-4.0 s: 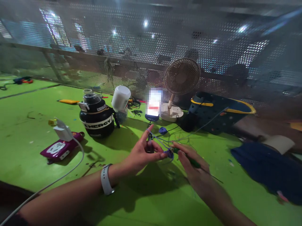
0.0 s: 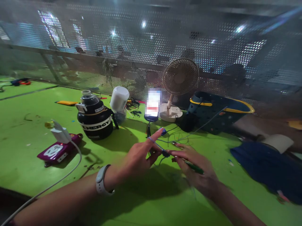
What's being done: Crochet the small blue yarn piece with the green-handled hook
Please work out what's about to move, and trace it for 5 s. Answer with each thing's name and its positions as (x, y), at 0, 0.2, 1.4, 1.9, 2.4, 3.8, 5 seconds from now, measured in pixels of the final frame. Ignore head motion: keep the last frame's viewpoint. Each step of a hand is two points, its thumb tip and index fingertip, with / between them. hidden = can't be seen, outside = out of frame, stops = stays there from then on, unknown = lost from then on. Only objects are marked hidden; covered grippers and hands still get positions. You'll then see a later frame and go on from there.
small blue crochet piece: (166, 153) (165, 153) (163, 153) (166, 154) (163, 158) (182, 147) (184, 148)
green-handled crochet hook: (193, 166) (178, 176) (187, 154) (195, 166) (195, 166) (214, 178) (224, 191)
left hand: (160, 153)/(161, 128) (164, 156)/(152, 128) (166, 158)/(160, 127) (165, 150)/(154, 126) (159, 139)/(154, 126) (142, 122)/(145, 135) (182, 150)/(182, 142)
right hand: (176, 159)/(168, 155) (172, 165)/(164, 159) (178, 149)/(175, 149) (177, 160)/(171, 152) (175, 163)/(169, 158) (190, 160)/(187, 158) (192, 161)/(190, 157)

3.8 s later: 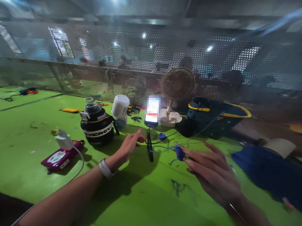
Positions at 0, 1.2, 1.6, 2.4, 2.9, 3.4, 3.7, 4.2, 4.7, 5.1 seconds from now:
small blue crochet piece: (179, 153) (181, 153) (173, 161) (172, 155) (173, 160) (168, 157) (168, 160) (171, 155) (172, 157) (172, 160)
green-handled crochet hook: (210, 183) (220, 196) hidden hidden (198, 173) (210, 169) (207, 159) (195, 165) (196, 173) (202, 175)
left hand: (142, 128)/(145, 140) (179, 155)/(179, 147) (177, 151)/(176, 143) (174, 155)/(169, 136) (171, 157)/(171, 142) (165, 152)/(168, 141) (167, 155)/(170, 142) (170, 154)/(165, 139) (170, 156)/(168, 146) (170, 158)/(172, 150)
right hand: (188, 165)/(184, 163) (190, 166)/(186, 162) (183, 173)/(177, 165) (177, 167)/(171, 159) (182, 167)/(177, 160) (188, 163)/(182, 159) (191, 158)/(188, 154) (180, 158)/(174, 154) (178, 163)/(175, 160) (184, 166)/(179, 163)

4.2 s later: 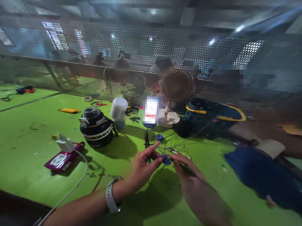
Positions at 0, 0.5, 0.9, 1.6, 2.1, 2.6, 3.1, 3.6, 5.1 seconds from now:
small blue crochet piece: (166, 159) (167, 162) (167, 165) (164, 168) (169, 164) (169, 162) (166, 161) (164, 158) (165, 162)
green-handled crochet hook: (188, 169) (188, 177) (193, 180) (192, 160) (193, 167) (196, 166) (197, 165) (194, 168) (198, 164)
left hand: (165, 158)/(162, 143) (166, 161)/(164, 150) (165, 163)/(168, 154) (163, 165)/(167, 151) (166, 164)/(162, 139) (165, 162)/(162, 140) (163, 159)/(161, 139) (159, 158)/(164, 154) (162, 161)/(162, 142)
right hand: (174, 163)/(169, 158) (173, 167)/(169, 164) (177, 171)/(173, 168) (184, 159)/(180, 160) (179, 163)/(175, 157) (181, 160)/(177, 155) (182, 160)/(176, 157) (177, 162)/(171, 158) (182, 160)/(179, 158)

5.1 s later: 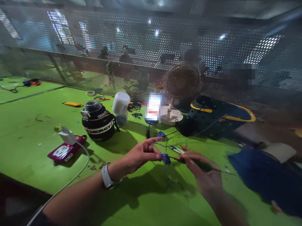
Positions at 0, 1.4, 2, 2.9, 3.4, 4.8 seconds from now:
small blue crochet piece: (166, 159) (169, 165) (161, 163) (167, 158) (166, 159) (163, 157)
green-handled crochet hook: (201, 164) (191, 182) (202, 168) (197, 162) (199, 161) (194, 167)
left hand: (163, 158)/(164, 139) (165, 161)/(166, 142) (160, 158)/(167, 141) (165, 160)/(164, 136) (166, 161)/(164, 137) (162, 158)/(169, 148)
right hand: (184, 159)/(181, 157) (177, 169)/(172, 163) (187, 165)/(182, 162) (186, 158)/(180, 156) (187, 156)/(181, 155) (178, 162)/(173, 159)

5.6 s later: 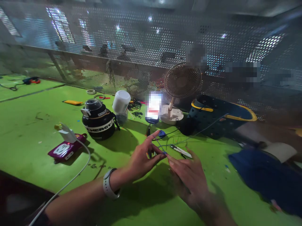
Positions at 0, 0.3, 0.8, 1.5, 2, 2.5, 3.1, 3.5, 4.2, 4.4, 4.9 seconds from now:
small blue crochet piece: (166, 154) (169, 161) (164, 160) (163, 160) (165, 158) (163, 163) (160, 165) (159, 165) (166, 160) (165, 159) (165, 167)
green-handled crochet hook: (185, 186) (183, 194) (192, 180) (198, 164) (190, 161) (188, 160) (189, 159) (191, 160) (196, 166) (197, 166) (193, 179)
left hand: (166, 155)/(158, 130) (170, 162)/(163, 136) (163, 157)/(165, 136) (162, 157)/(166, 137) (166, 157)/(166, 137) (163, 162)/(168, 142) (160, 161)/(171, 148) (159, 164)/(172, 150) (168, 161)/(164, 135) (167, 159)/(164, 134) (169, 166)/(167, 138)
right hand: (173, 171)/(166, 164) (172, 170)/(166, 165) (178, 171)/(173, 165) (185, 160)/(182, 157) (182, 155)/(179, 154) (181, 154)/(177, 155) (184, 154)/(180, 155) (185, 156)/(181, 157) (181, 161)/(177, 157) (182, 160)/(178, 156) (173, 166)/(170, 163)

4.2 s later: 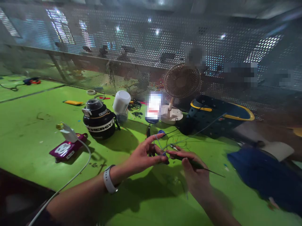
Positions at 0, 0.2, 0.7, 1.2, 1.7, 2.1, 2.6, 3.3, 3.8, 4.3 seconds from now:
small blue crochet piece: (165, 158) (165, 157) (165, 165) (165, 156) (165, 159) (164, 158) (164, 159) (163, 158) stops
green-handled crochet hook: (194, 164) (196, 163) (191, 176) (191, 160) (191, 163) (192, 164) (193, 167) (196, 166) (198, 166) (198, 163)
right hand: (180, 159)/(177, 155) (181, 158)/(177, 155) (172, 164)/(170, 160) (177, 156)/(176, 152) (175, 158)/(175, 154) (175, 158)/(175, 154) (176, 159)/(175, 155) (180, 159)/(177, 156) (181, 159)/(178, 157) (182, 158)/(180, 156)

